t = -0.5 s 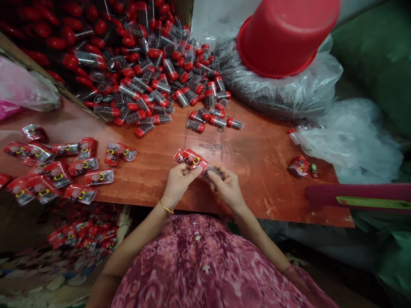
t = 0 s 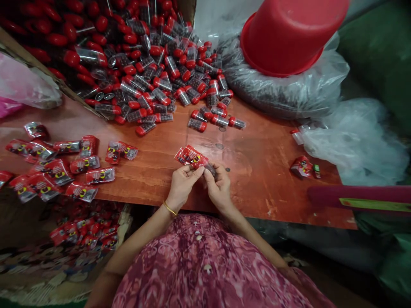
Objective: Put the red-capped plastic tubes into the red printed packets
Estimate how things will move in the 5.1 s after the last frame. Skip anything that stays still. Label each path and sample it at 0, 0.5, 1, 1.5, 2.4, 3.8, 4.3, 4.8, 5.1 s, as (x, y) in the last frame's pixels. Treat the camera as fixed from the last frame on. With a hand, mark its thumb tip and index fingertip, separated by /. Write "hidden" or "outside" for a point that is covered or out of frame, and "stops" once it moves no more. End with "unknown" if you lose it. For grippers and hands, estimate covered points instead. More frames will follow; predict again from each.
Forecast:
red printed packet: (195, 159) (184, 158) (180, 157) (174, 156) (176, 154) (168, 167) (178, 158) (210, 171) (208, 170)
red-capped plastic tube: (207, 168) (199, 169) (196, 167) (191, 164) (187, 160) (183, 170) (188, 161) (212, 170) (210, 171)
left hand: (205, 168)/(203, 165) (199, 163)/(199, 162) (195, 159)/(196, 162) (189, 159)/(192, 171) (177, 159)/(189, 170) (187, 163)/(197, 167) (186, 163)/(193, 167) (206, 175)/(207, 166) (201, 176)/(203, 169)
right hand: (206, 169)/(206, 165) (196, 173)/(197, 171) (195, 171)/(195, 170) (191, 166)/(192, 169) (194, 165)/(192, 169) (188, 179)/(187, 177) (190, 172)/(187, 168) (209, 173)/(205, 171) (206, 174)/(203, 173)

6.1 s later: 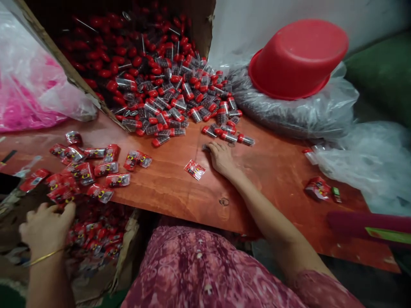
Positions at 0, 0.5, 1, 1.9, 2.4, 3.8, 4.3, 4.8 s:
red printed packet: (61, 197) (58, 184) stops
red-capped plastic tube: (209, 148) (221, 162) (223, 160) (227, 162) (227, 162) (224, 161) (240, 177) (237, 176)
left hand: (76, 198)/(70, 206) (198, 170)/(195, 166) (197, 166)/(195, 163) (197, 166)/(199, 165) (191, 168)/(190, 163) (199, 165)/(197, 168) stops
right hand: (211, 150)/(205, 145) (220, 167)/(218, 159) (220, 165)/(219, 157) (208, 165)/(210, 165) (206, 167)/(204, 174) (214, 159)/(217, 159) (227, 181)/(242, 173) (234, 181)/(239, 176)

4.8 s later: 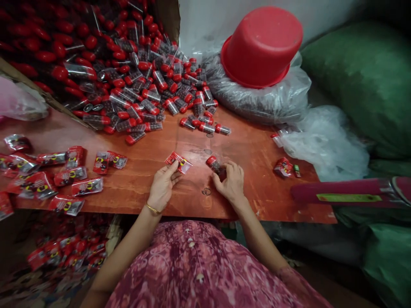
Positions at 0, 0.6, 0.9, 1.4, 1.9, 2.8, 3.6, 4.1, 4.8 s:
red printed packet: (180, 163) (184, 166) (184, 169) (180, 159) (172, 159) (171, 155) (102, 162) (77, 179) (77, 179)
red-capped plastic tube: (216, 166) (208, 179) (202, 182) (195, 171) (187, 168) (181, 162) hidden hidden hidden
red-capped plastic tube: (187, 124) (187, 124) (187, 124) (187, 124) (187, 124) (187, 124) (186, 124) (198, 146) (200, 151)
red-capped plastic tube: (205, 127) (205, 127) (205, 127) (205, 127) (205, 127) (205, 127) (205, 127) (205, 141) (208, 146)
left hand: (180, 160)/(178, 164) (183, 163)/(184, 166) (185, 165)/(185, 168) (191, 167)/(187, 164) (183, 164)/(190, 165) (180, 162)/(184, 169) (115, 164)/(123, 162) (175, 165)/(171, 160) (175, 162)/(176, 161)
right hand: (214, 172)/(218, 166) (212, 180)/(206, 177) (204, 180)/(200, 179) (193, 172)/(190, 169) (188, 173)/(187, 170) (182, 166)/(183, 166) (177, 130)/(182, 123) (198, 155)/(198, 145) (198, 159)/(200, 150)

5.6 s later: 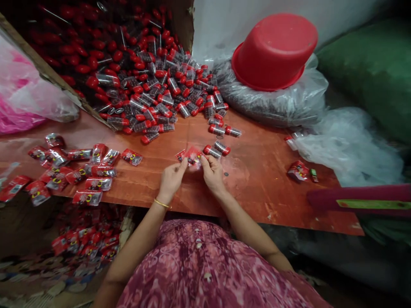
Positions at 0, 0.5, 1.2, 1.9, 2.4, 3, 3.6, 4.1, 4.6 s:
red printed packet: (194, 159) (190, 160) (191, 164) (187, 156) (180, 158) (183, 158) (98, 182) stops
red-capped plastic tube: (212, 152) (210, 151) (209, 178) (198, 167) (191, 166) (188, 162) hidden hidden hidden
red-capped plastic tube: (222, 148) (222, 148) (222, 148) (222, 148) (222, 148) (222, 148) (214, 153) stops
left hand: (189, 159)/(191, 165) (189, 159)/(187, 166) (192, 160)/(190, 167) (196, 161)/(196, 165) (192, 161)/(196, 166) (194, 161)/(196, 166) (171, 158)/(170, 154) (187, 161)/(189, 159) unknown
right hand: (202, 156)/(199, 164) (203, 157)/(201, 159) (213, 176)/(209, 179) (202, 167)/(199, 167) (196, 170)/(195, 168) (192, 169)/(195, 171) (212, 158)/(213, 150) (202, 161)/(201, 158) (196, 158)/(198, 169)

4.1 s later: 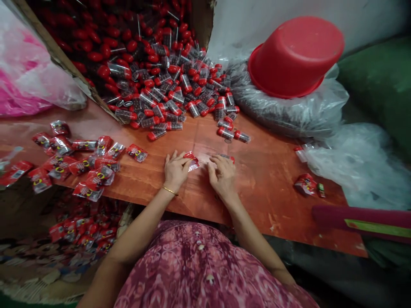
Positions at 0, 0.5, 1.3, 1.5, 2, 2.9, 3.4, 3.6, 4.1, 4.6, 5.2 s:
red printed packet: (191, 161) (199, 164) (196, 160) (194, 161) (201, 165) (200, 170) (200, 166) (199, 163) (196, 164) (119, 170) (132, 172)
red-capped plastic tube: (226, 159) (225, 159) (229, 171) (227, 168) (216, 181) (214, 185) (213, 180) (208, 176) (201, 169) hidden hidden
red-capped plastic tube: (157, 133) (157, 133) (157, 133) (157, 133) (157, 133) (157, 133) (157, 133) (157, 133) (157, 133) (154, 136) (215, 150)
right hand: (209, 164)/(207, 160) (204, 161)/(204, 172) (223, 175)/(229, 167) (225, 173)/(230, 165) (224, 181)/(216, 181) (221, 185)/(214, 184) (219, 179)/(212, 177) (215, 177)/(209, 175) (201, 174)/(205, 176) (156, 142)/(153, 132) (210, 156)/(213, 146)

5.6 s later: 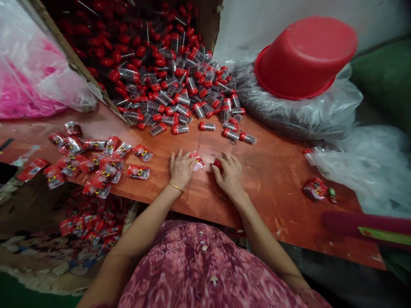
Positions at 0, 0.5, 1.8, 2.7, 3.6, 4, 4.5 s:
red-capped plastic tube: (220, 163) (219, 163) (223, 160) (225, 165) (226, 178) (222, 184) (214, 190)
right hand: (214, 166)/(215, 159) (211, 162)/(210, 160) (228, 161)/(217, 158) (229, 171)/(227, 168) (225, 181)/(224, 174) (218, 189)/(216, 180) (212, 196)/(208, 190)

